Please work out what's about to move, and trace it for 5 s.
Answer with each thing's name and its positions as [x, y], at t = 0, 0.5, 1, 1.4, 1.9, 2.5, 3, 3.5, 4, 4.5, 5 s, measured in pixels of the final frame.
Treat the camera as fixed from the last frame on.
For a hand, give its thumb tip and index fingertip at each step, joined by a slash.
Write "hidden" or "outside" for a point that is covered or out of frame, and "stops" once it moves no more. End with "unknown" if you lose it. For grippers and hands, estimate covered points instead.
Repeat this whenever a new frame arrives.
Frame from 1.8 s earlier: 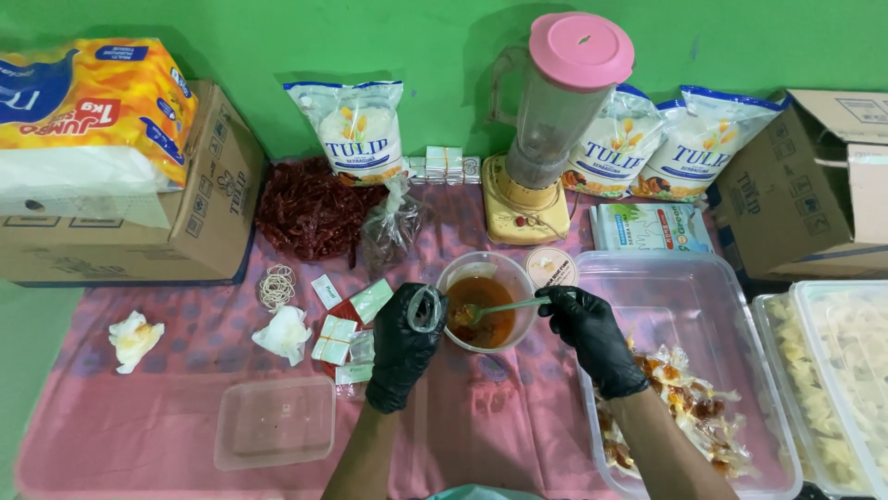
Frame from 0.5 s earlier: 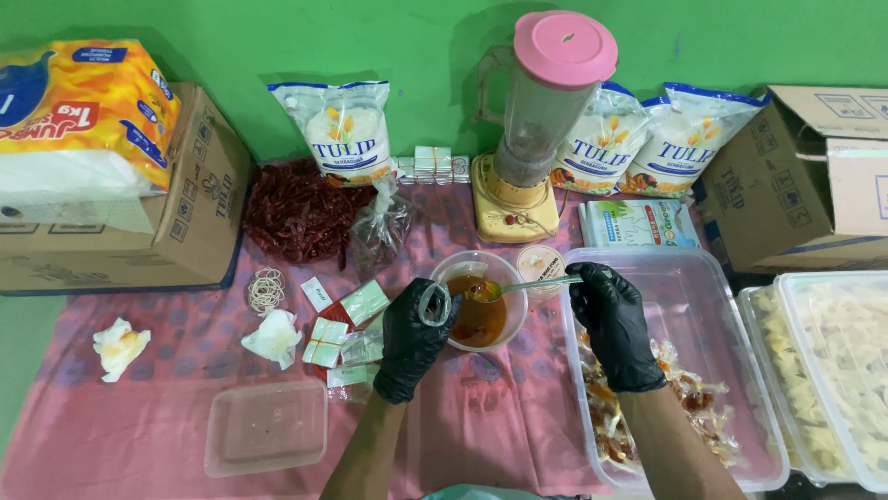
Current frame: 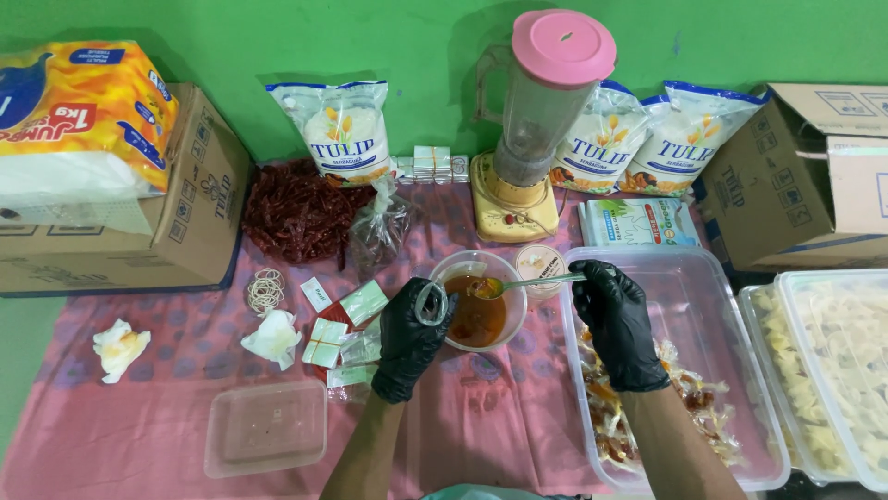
metal spoon: [524, 283] [525, 284] [527, 284] [530, 285] [521, 289] [498, 317] [488, 332] [521, 315] [504, 293] [490, 313] [489, 300]
small clear plastic bag: [430, 306] [429, 305] [428, 305] [430, 306] [446, 303] [459, 308] [455, 307] [447, 307] [437, 310] stops
left hand: [462, 294]/[444, 297] [458, 292]/[440, 296] [459, 295]/[441, 297] [456, 294]/[442, 295] [472, 301]/[456, 296] [481, 310]/[468, 292] [475, 307]/[462, 298] [466, 309]/[457, 296] [462, 302]/[446, 297] stops
right hand: [588, 268]/[577, 263] [591, 267]/[581, 263] [593, 266]/[583, 263] [597, 270]/[589, 264] [592, 266]/[586, 266] [539, 329]/[521, 312] [524, 367]/[514, 350] [587, 326]/[568, 317] [515, 292]/[514, 284] [493, 299]/[495, 292] [496, 294]/[497, 286]

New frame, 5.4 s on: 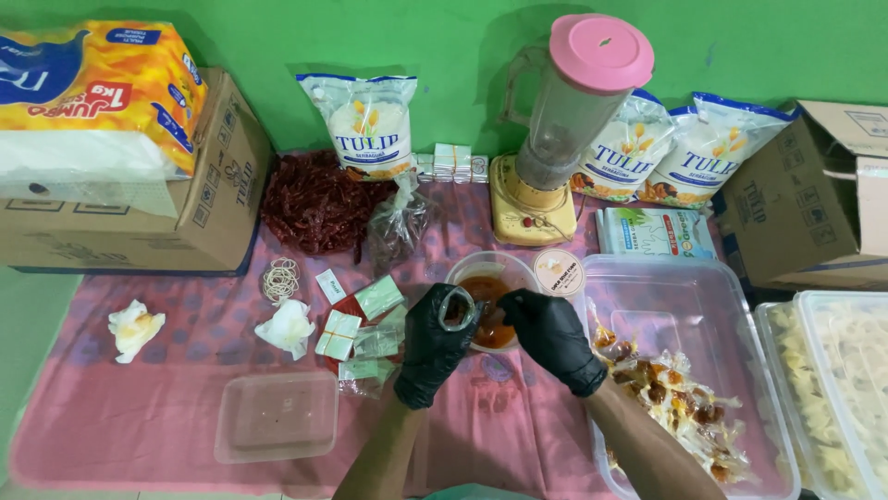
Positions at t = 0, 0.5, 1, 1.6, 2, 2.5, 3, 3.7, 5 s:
metal spoon: [497, 314] [516, 303] [522, 298] [499, 306] [503, 297] [497, 316] [516, 305] [536, 291] [517, 308]
right hand: [502, 301]/[502, 298] [561, 290]/[548, 293] [564, 283]/[555, 288] [504, 300]/[507, 293] [507, 294]/[508, 290] [507, 299]/[501, 309] [567, 293]/[546, 291] [607, 276]/[581, 276] [553, 312]/[536, 295]

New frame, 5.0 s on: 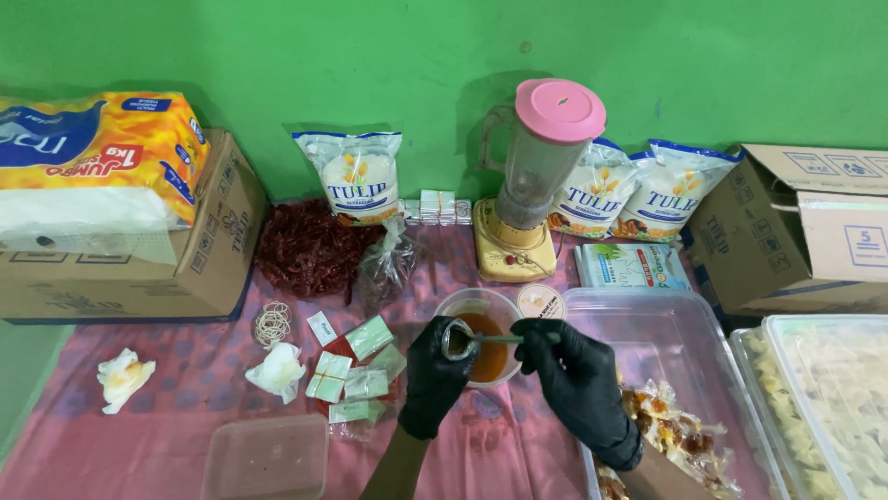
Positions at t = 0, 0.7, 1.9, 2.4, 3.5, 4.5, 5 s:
metal spoon: [499, 339] [485, 358] [507, 345] hidden [519, 345] [519, 345] hidden
small clear plastic bag: [457, 340] [453, 340] [442, 328] [453, 329] [476, 326] [471, 332] [470, 335]
left hand: [475, 342]/[464, 325] [474, 337]/[461, 329] [471, 326]/[462, 321] [487, 330]/[485, 307] [477, 305]/[485, 288] [457, 313]/[457, 287] [461, 336]/[457, 331]
right hand: [532, 341]/[517, 326] [515, 389]/[505, 364] [528, 340]/[518, 328] [506, 354]/[500, 331] [470, 351]/[462, 352] [471, 354]/[464, 351] [495, 329]/[474, 326]

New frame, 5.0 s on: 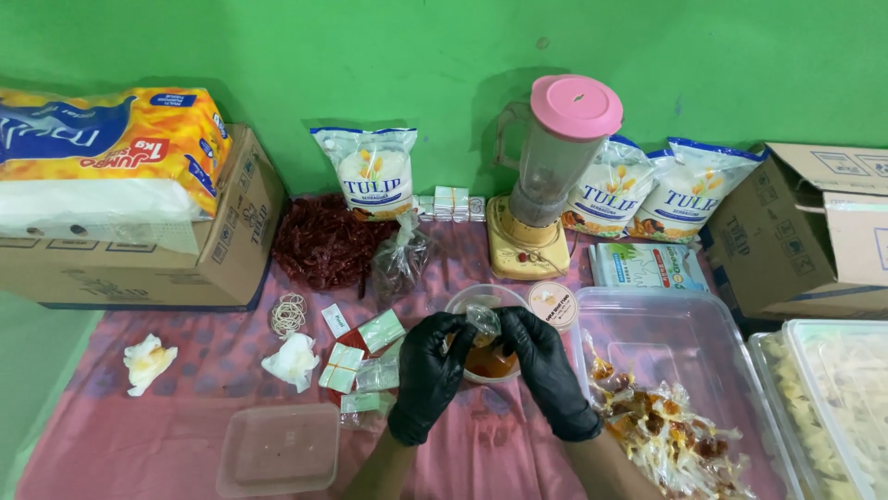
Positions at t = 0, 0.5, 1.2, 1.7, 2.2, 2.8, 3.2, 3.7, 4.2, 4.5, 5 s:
small clear plastic bag: [481, 328] [481, 332] [484, 326] [489, 330] [480, 324] [481, 320] [479, 320] [473, 324] [477, 335] [478, 331] [493, 307]
left hand: [472, 328]/[469, 324] [475, 330]/[471, 326] [485, 330]/[480, 326] [480, 328]/[478, 324] [485, 328]/[480, 313] [486, 326]/[482, 319] [486, 326]/[484, 319] [484, 312]/[488, 310] [491, 303]/[498, 300] [496, 300]/[508, 294] [485, 330]/[477, 324]
right hand: [507, 323]/[486, 320] [482, 324]/[473, 309] [502, 304]/[495, 294] [500, 311]/[497, 308] [498, 315]/[493, 312] [497, 329]/[494, 304] [493, 324]/[492, 310] [476, 336]/[474, 335] [466, 343]/[460, 329] [462, 352]/[462, 331] [482, 291]/[490, 298]

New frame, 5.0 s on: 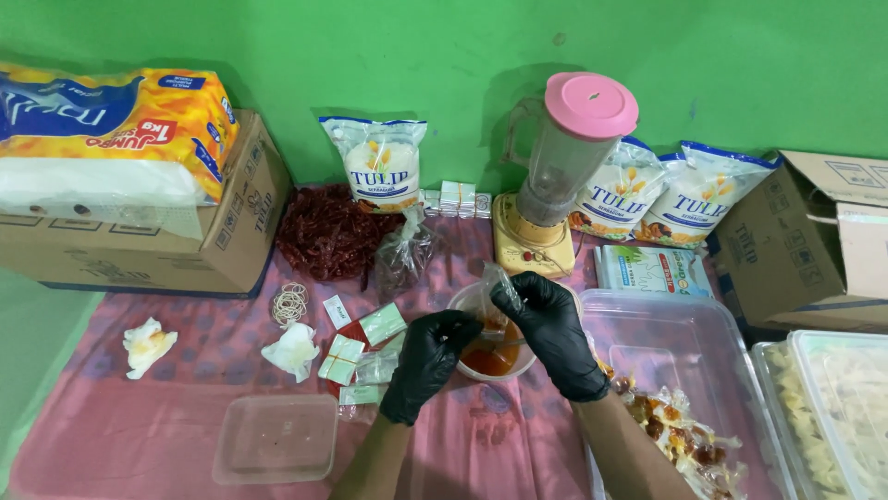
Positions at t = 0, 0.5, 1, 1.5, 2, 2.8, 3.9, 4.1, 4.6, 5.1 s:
small clear plastic bag: [497, 306] [479, 304] [479, 302] [477, 316] [471, 316] [472, 320] [501, 308] [499, 308] [494, 306] [484, 320]
left hand: [487, 329]/[480, 322] [495, 313]/[494, 304] [502, 326]/[496, 320] [491, 332]/[499, 332] [495, 335]/[485, 329] [481, 336]/[470, 309] [282, 348]/[272, 344] [284, 353]/[275, 353] [307, 327]/[299, 318] [499, 334]/[497, 330]
right hand: [487, 289]/[495, 296] [480, 299]/[488, 307] [483, 296]/[489, 305] [478, 306]/[483, 305] [472, 307]/[486, 309] [473, 302]/[484, 306] [520, 291]/[526, 295] [520, 291]/[526, 295] [511, 289]/[512, 292] [481, 314]/[490, 313]

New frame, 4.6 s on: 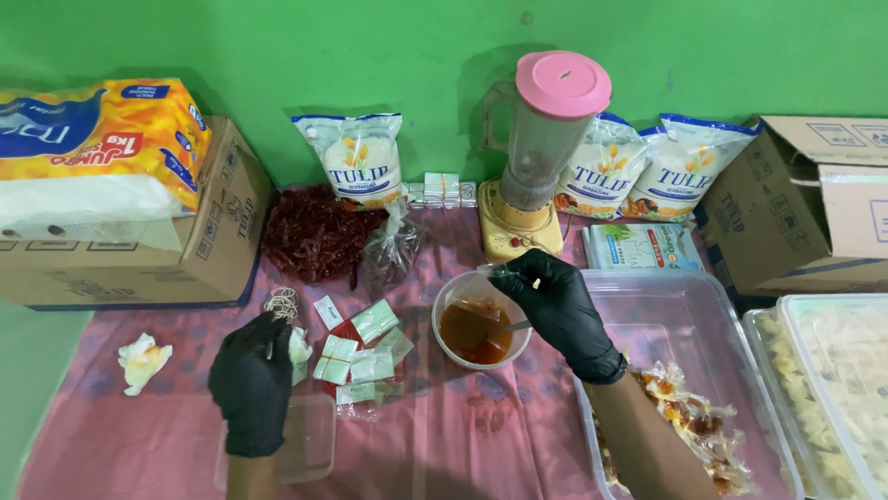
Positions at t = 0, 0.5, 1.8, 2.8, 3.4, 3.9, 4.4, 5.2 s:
small clear plastic bag: [480, 294] [472, 309] [484, 325] [487, 306] [499, 324] [481, 314] stops
left hand: [297, 330]/[288, 322] [488, 322]/[487, 317] [469, 355]/[470, 325] [478, 355]/[480, 330] [484, 363]/[488, 343] [493, 321]/[486, 299] [487, 318]/[489, 313] [487, 332]/[484, 311]
right hand: [495, 276]/[497, 279] [468, 303]/[477, 301] [474, 324]/[470, 318] [491, 340]/[478, 294] [484, 349]/[479, 339] [471, 306]/[478, 308] [475, 294]/[483, 294] [476, 293]/[484, 289]

